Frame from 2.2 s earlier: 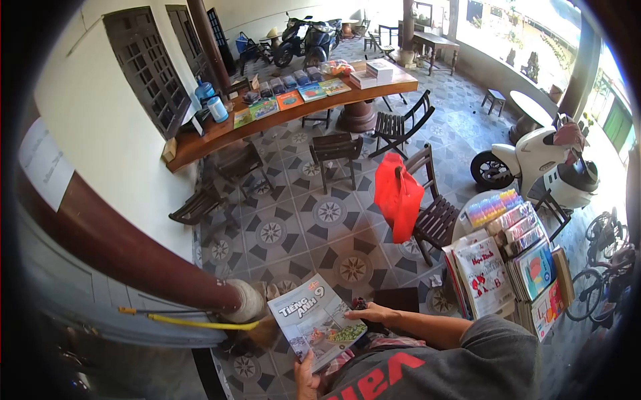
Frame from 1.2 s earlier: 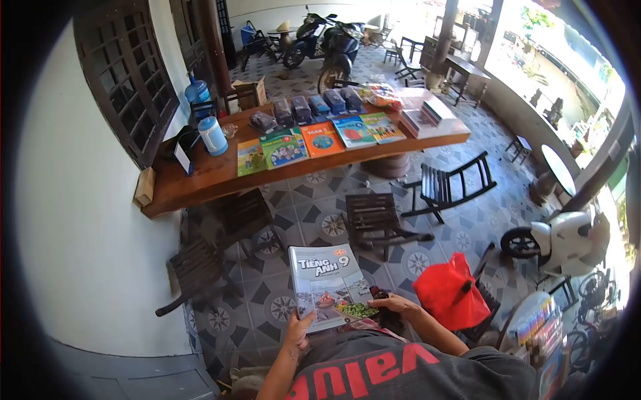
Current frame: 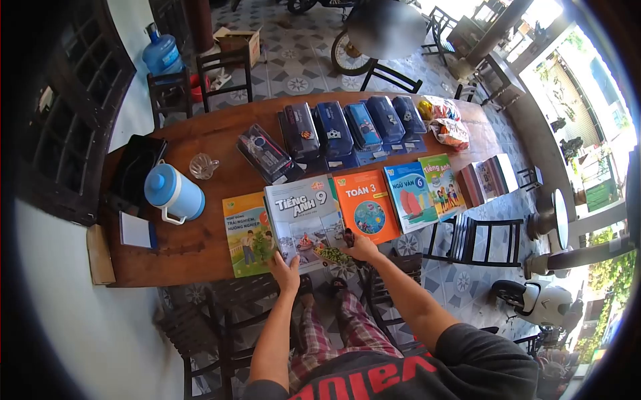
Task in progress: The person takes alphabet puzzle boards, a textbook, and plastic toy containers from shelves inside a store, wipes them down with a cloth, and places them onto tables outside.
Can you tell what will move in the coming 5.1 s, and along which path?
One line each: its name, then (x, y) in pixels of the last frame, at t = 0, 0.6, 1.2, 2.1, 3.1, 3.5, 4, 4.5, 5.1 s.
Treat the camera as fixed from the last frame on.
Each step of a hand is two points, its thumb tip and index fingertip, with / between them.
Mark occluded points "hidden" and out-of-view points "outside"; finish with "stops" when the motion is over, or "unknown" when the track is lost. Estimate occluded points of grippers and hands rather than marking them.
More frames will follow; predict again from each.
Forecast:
dark patterned cloth: (349, 239) (353, 237) (367, 255) (364, 319) (375, 376) outside outside outside outside
left hand: (297, 258)/(279, 251) (301, 250)/(284, 241) (281, 227)/(273, 222) (253, 170)/(250, 162) (347, 342)/(344, 333) outside outside outside outside
right hand: (340, 251)/(348, 241) (346, 248)/(348, 232) (360, 261)/(366, 253) (359, 322)/(363, 320) (377, 378)/(370, 376) outside outside outside outside

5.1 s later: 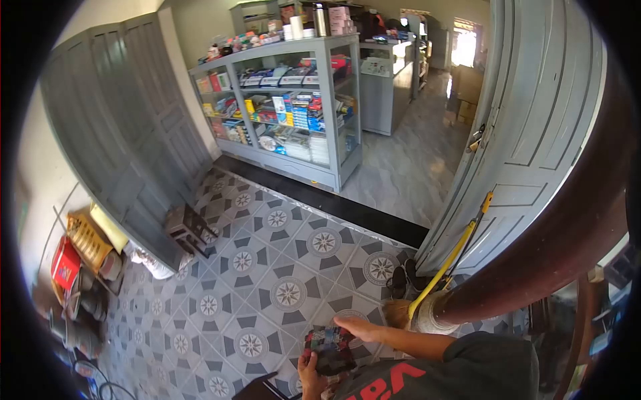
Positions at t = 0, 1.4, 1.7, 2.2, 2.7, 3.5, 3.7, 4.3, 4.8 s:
dark patterned cloth: (330, 349) (383, 137) (387, 106) (405, 96) (413, 80) (357, 64) (348, 61) (325, 67) (312, 62)
left hand: (313, 353)/(313, 350) (378, 125)/(381, 124) (381, 116)/(383, 118) (388, 92)/(389, 96) (400, 79)/(400, 82) (358, 66)/(351, 65) (349, 62)/(345, 63) (326, 66)/(323, 68) (311, 59)/(309, 60)
right hand: (336, 317)/(331, 327) (384, 142)/(378, 140) (391, 100)/(385, 98) (410, 93)/(405, 91) (417, 78)/(412, 77) unknown

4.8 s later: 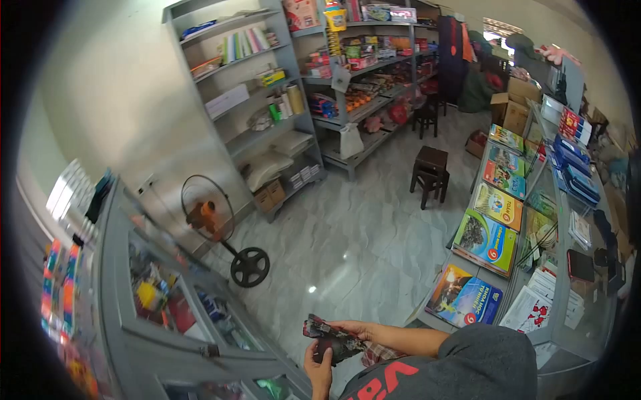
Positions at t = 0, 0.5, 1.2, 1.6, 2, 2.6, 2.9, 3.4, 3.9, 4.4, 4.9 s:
dark patterned cloth: (334, 340) (334, 224) (392, 138) (409, 120) (408, 102) (416, 85) (430, 86) (438, 79) (440, 70) (440, 69) (438, 64)
left hand: (330, 349)/(319, 342) (322, 223)/(323, 224) (376, 137)/(375, 140) (393, 118)/(393, 121) (391, 101)/(391, 102) (410, 81)/(410, 85) (429, 83)/(429, 86) (436, 77)/(436, 79) (431, 60)/(428, 58) (424, 46)/(420, 41) (424, 47)/(423, 43)
right hand: (325, 324)/(318, 337) (336, 216)/(326, 223) (397, 135)/(390, 135) (415, 118)/(409, 116) (414, 101)/(410, 99) (419, 83)/(415, 84) (434, 86)/(430, 87) (440, 79)/(437, 80) (441, 68)/(438, 69) (441, 68)/(438, 68) (440, 64)/(437, 64)

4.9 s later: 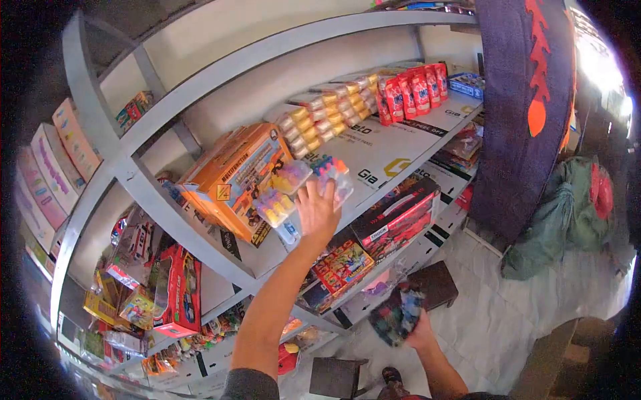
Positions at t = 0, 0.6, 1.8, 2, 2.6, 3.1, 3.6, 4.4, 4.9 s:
dark patterned cloth: (398, 314) (337, 319) outside outside outside hidden hidden hidden hidden
clear plastic container of pastel tubes: (327, 188) (302, 315) outside outside outside hidden hidden hidden hidden
left hand: (337, 208)/(332, 182) (314, 329)/(279, 311) unknown
right hand: (417, 304)/(398, 303) (336, 332)/(342, 304) outside outside outside unknown

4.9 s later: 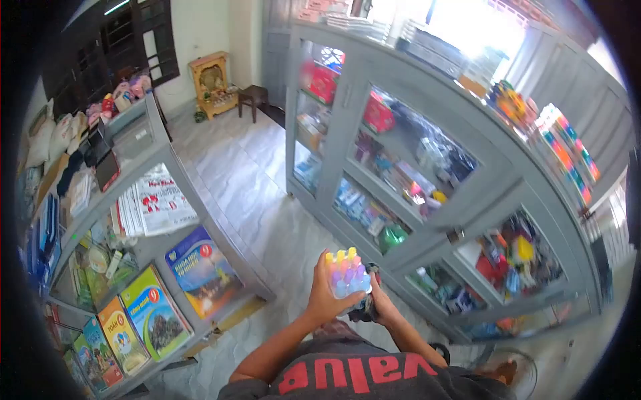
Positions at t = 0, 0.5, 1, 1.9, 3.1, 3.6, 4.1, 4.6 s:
dark patterned cloth: (367, 299) (276, 165) (218, 116) (244, 75) (328, 55) (349, 47) (363, 48) (361, 42)
clear plastic container of pastel tubes: (348, 274) (286, 175) (255, 104) (234, 52) (327, 35) (348, 32) (362, 37) (360, 33)
left hand: (361, 295)/(326, 253) (300, 190)/(284, 172) (247, 142)/(239, 120) (232, 54)/(228, 56) (325, 38)/(329, 39) (346, 34)/(350, 36) (358, 37)/(358, 40) (358, 34)/(358, 37)
right hand: (370, 277)/(351, 283) (281, 167)/(279, 159) (224, 114)/(220, 113) (243, 66)/(238, 74) (332, 53)/(325, 54) (353, 45)/(347, 47) (365, 46)/(360, 47) (362, 39)/(360, 42)

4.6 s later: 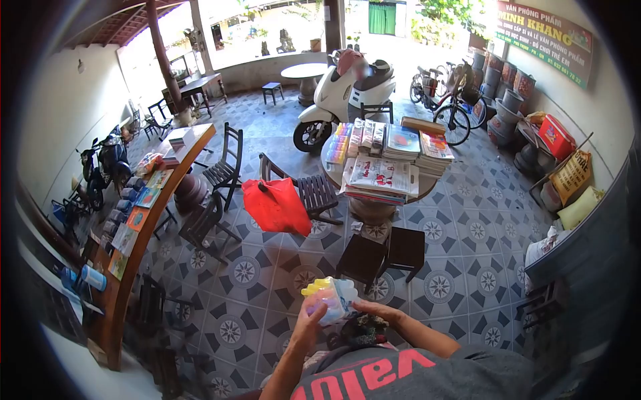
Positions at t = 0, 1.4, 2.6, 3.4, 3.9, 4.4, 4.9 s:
dark patterned cloth: (365, 328) (330, 181) (332, 182) (330, 188) (334, 191) (349, 229) (372, 332)
clear plastic container of pastel tubes: (330, 299) (329, 172) (343, 116) (346, 116) (345, 116) (345, 116) hidden
left hand: (323, 304)/(324, 293) (324, 158)/(329, 165) (340, 106)/(344, 113) (341, 105)/(346, 114) (331, 126)/(331, 130) (356, 222)/(357, 225) (404, 318)/(396, 317)
right hand: (354, 302)/(345, 300) (337, 171)/(331, 177) (342, 176)/(338, 183) (340, 181)/(338, 190) (345, 189)/(341, 192) (356, 230)/(356, 230) (360, 349)/(357, 339)

